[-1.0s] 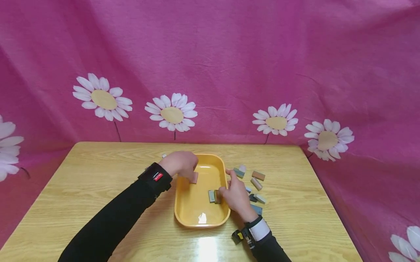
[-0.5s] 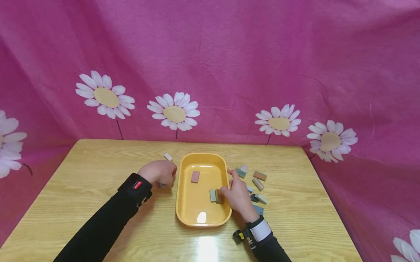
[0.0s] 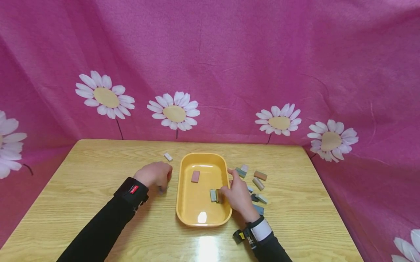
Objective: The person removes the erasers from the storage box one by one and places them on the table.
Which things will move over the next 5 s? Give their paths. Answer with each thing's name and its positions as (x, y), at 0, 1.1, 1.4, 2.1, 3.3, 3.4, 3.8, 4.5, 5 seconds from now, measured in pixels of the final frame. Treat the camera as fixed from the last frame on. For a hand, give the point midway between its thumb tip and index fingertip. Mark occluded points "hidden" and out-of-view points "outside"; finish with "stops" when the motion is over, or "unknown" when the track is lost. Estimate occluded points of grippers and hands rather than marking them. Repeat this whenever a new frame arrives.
left hand: (169, 180) (199, 173) (201, 173) (171, 172) (176, 172) (183, 171) (213, 174) (218, 194) (214, 195)

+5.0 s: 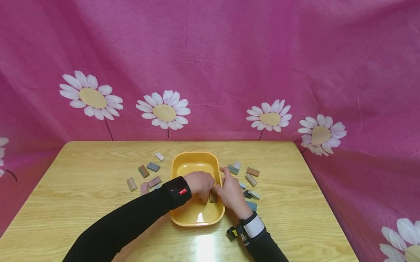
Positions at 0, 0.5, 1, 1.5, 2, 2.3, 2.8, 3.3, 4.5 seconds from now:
left hand: (207, 193) (186, 176) (145, 194) (146, 189) (192, 174) (210, 188) (217, 197) (213, 197) (152, 182)

